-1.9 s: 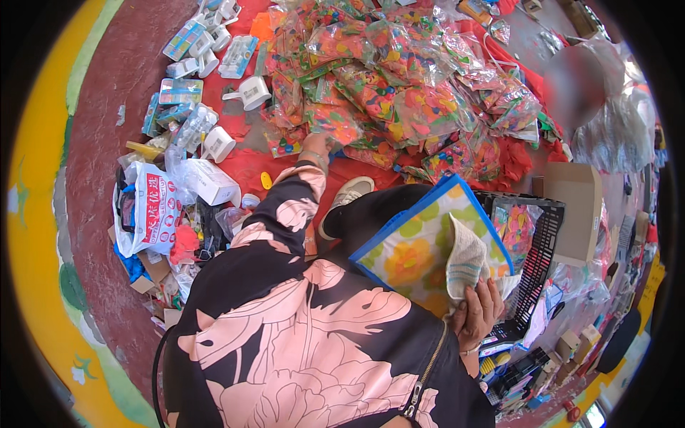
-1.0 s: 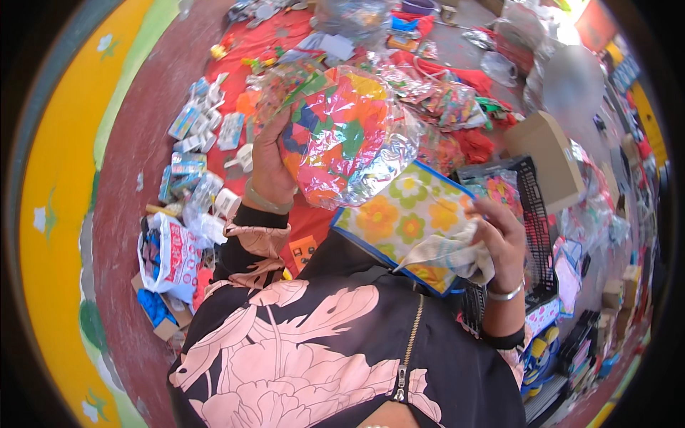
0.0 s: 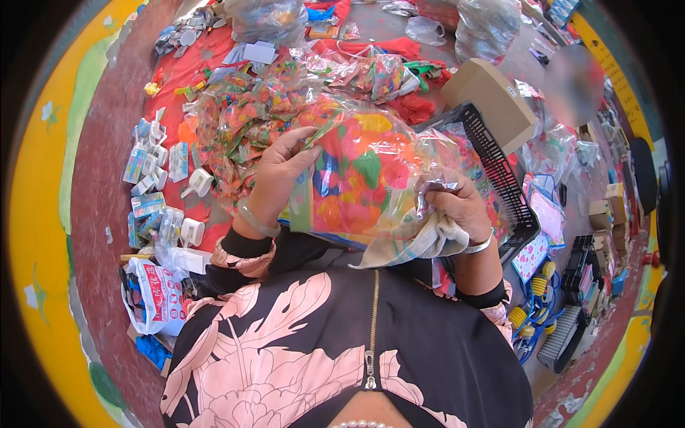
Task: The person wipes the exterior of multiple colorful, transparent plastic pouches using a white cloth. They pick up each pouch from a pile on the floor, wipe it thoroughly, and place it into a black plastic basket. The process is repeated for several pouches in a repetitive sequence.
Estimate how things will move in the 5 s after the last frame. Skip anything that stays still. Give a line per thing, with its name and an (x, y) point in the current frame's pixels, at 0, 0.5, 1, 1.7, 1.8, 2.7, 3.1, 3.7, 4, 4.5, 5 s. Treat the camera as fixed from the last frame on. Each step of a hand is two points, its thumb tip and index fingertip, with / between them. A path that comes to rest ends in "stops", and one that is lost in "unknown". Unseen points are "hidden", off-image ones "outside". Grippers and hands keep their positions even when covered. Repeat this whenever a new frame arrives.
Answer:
white cloth with blue stripes: (417, 242) (417, 238) (427, 237) (419, 239) (413, 238) (410, 225) (437, 217) (429, 259) (497, 228) (340, 195) (404, 153)
clear pouch of colorful balloons: (364, 174) (352, 177) (356, 196) (347, 192) (342, 190) (345, 193) (358, 191) (370, 193) (371, 192) (381, 184) (364, 189)
left hand: (313, 144)/(318, 138) (286, 138)/(296, 133) (301, 186)/(323, 156) (279, 145)/(277, 150) (276, 143)/(274, 148) (300, 149)/(292, 145) (311, 141)/(307, 139) (325, 141)/(320, 134) (318, 163)/(306, 150) (331, 174)/(330, 169) (321, 171)/(319, 169)
right hand: (431, 196)/(425, 185) (430, 195)/(433, 193) (437, 190)/(434, 185) (424, 187)/(416, 191) (416, 188)/(408, 192) (392, 163)/(403, 163) (421, 167)/(415, 178) (435, 220)/(434, 226) (528, 181)/(515, 180) (340, 216)/(333, 191) (410, 169)/(411, 163)

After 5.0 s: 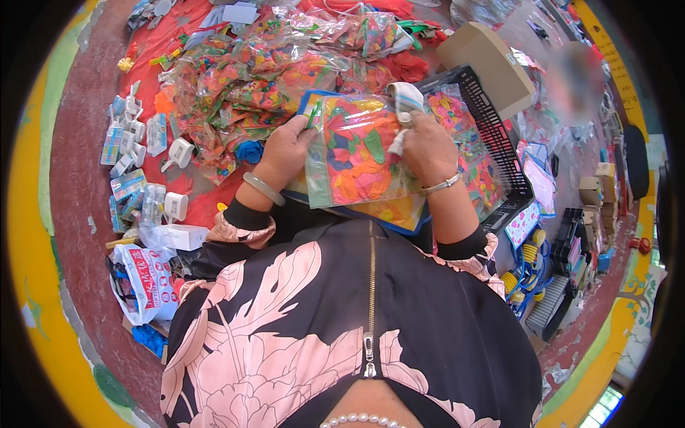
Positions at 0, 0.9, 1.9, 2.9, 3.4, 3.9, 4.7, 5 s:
white cloth with blue stripes: (406, 112) hidden (467, 179) (371, 111) (427, 144) (486, 188) (540, 178) (506, 196)
clear pouch of colorful balloons: (362, 150) (370, 150) (366, 135) (361, 136) (364, 139) (382, 133) (491, 139) (499, 163)
left hand: (314, 131)/(312, 129) (306, 133)/(319, 115) (310, 129)/(304, 135) (308, 142)/(305, 143) (307, 142)/(302, 145) (341, 132)/(343, 123) (458, 73)/(462, 62) (325, 121)/(326, 117)
right hand: (412, 129)/(413, 123) (453, 194)/(443, 174) (472, 136)/(468, 136) (372, 146)/(372, 120) (425, 173)/(427, 152) (507, 165)/(507, 151) (552, 139)/(552, 137) (519, 176)/(519, 171)

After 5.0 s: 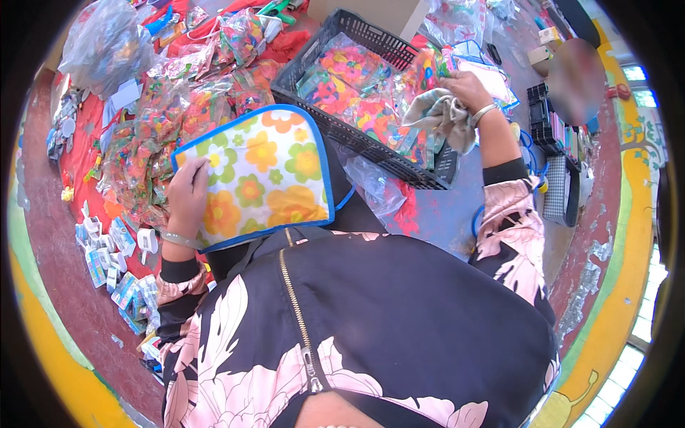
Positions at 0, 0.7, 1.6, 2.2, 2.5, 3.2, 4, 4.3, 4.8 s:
white cloth with blue stripes: (440, 116) (445, 175) (235, 158) (243, 142) (257, 137) (249, 142) (286, 116) (347, 99) (276, 76)
clear pouch of colorful balloons: (417, 86) (420, 119) hidden hidden hidden hidden hidden hidden hidden
clear pouch of colorful balloons: hidden hidden hidden hidden hidden (182, 192) (106, 228) (163, 172) (252, 177)
left hand: (204, 166)/(204, 161) (203, 171)/(203, 164) (210, 181)/(210, 172) (200, 211)/(202, 209) (201, 196)/(207, 194) (175, 206)/(176, 207) (55, 245)/(54, 222) (95, 174)/(103, 151) (190, 183)/(198, 172)
right hand: (442, 87)/(440, 82) (449, 162)/(454, 165) (267, 172)/(250, 167) (268, 158)/(257, 147) (281, 159)/(270, 146) (275, 159)/(264, 146) (310, 111)/(302, 100) (373, 89)/(368, 79) (301, 86)/(296, 67)

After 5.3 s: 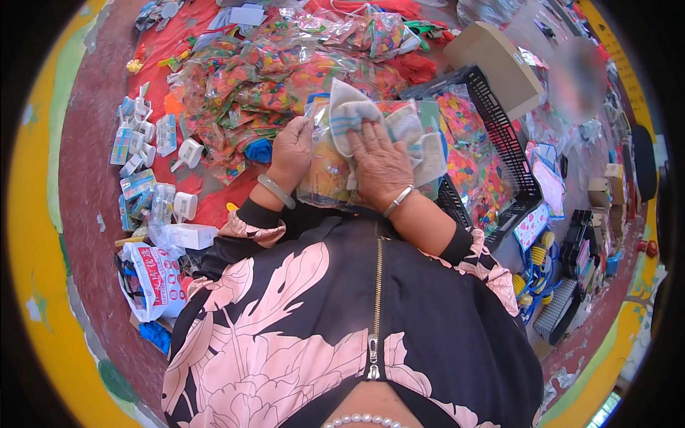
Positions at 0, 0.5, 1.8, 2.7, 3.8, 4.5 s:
white cloth with blue stripes: (380, 134) (445, 138) (498, 140) (327, 130) (468, 173) (566, 166)
clear pouch of colorful balloons: (372, 153) (369, 153) (381, 124) (379, 146) (391, 154) (531, 123)
left hand: (312, 124)/(315, 127) (310, 121)/(314, 123) (288, 124)/(301, 119) (301, 141)/(306, 134) (366, 129)/(377, 120) (332, 138)/(336, 132)
right hand: (360, 158)/(354, 131) (447, 152)/(448, 139) (499, 180)/(494, 168) (326, 171)/(321, 139) (456, 127)/(438, 77) (564, 129)/(570, 132)

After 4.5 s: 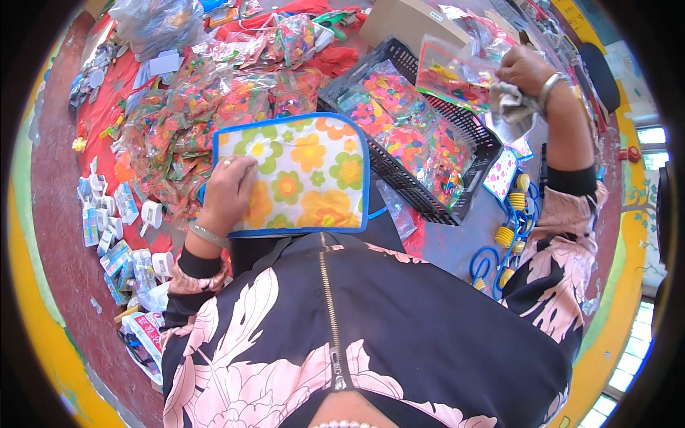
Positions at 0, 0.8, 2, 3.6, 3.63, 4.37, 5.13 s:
white cloth with blue stripes: (512, 109) (459, 179) (287, 157) (283, 161) (282, 161) (296, 214) (349, 216)
clear pouch of colorful balloons: (458, 77) (434, 153) hidden hidden hidden hidden hidden
clear pouch of colorful balloons: hidden hidden (189, 210) (165, 191) (163, 191) (188, 140) (239, 160)
left hand: (252, 169)/(254, 162) (252, 170)/(256, 162) (205, 188)/(206, 190) (156, 190)/(158, 190) (151, 189)/(153, 190) (115, 154)/(127, 135) (199, 110)/(213, 109)
right hand: (497, 72)/(505, 72) (461, 153)/(456, 158) (322, 159)/(310, 153) (316, 161)/(308, 158) (317, 160)/(306, 156) (280, 115)/(265, 112) (342, 118)/(330, 125)

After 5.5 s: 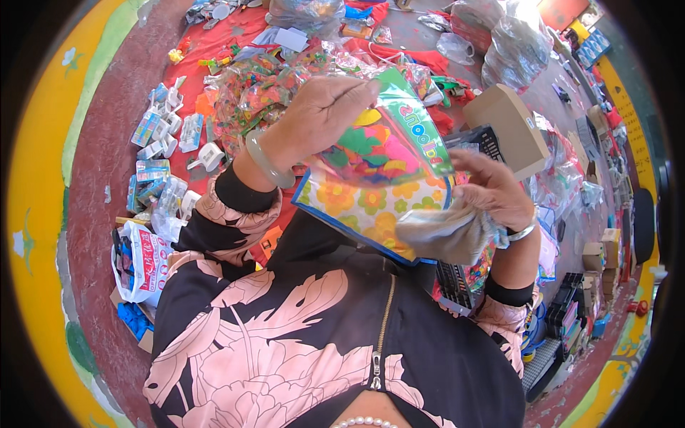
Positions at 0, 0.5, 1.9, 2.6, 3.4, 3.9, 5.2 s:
white cloth with blue stripes: (449, 230) (438, 225) (465, 226) (439, 221) (349, 162) (428, 166) (494, 192)
clear pouch of colorful balloons: (383, 137) (388, 156) (435, 136) (379, 178) (387, 179) (375, 182) (402, 138)
left hand: (376, 94)/(372, 102) (363, 82)/(367, 87) (384, 149)/(381, 146) (328, 171)/(326, 179) (329, 169)/(336, 169) (325, 170)/(328, 177) (324, 123)/(331, 120)
right hand: (453, 184)/(443, 162) (462, 154)/(457, 154) (518, 157)/(509, 154) (463, 166)/(457, 168) (350, 195)/(347, 163) (439, 176)/(435, 162) (512, 167)/(497, 151)

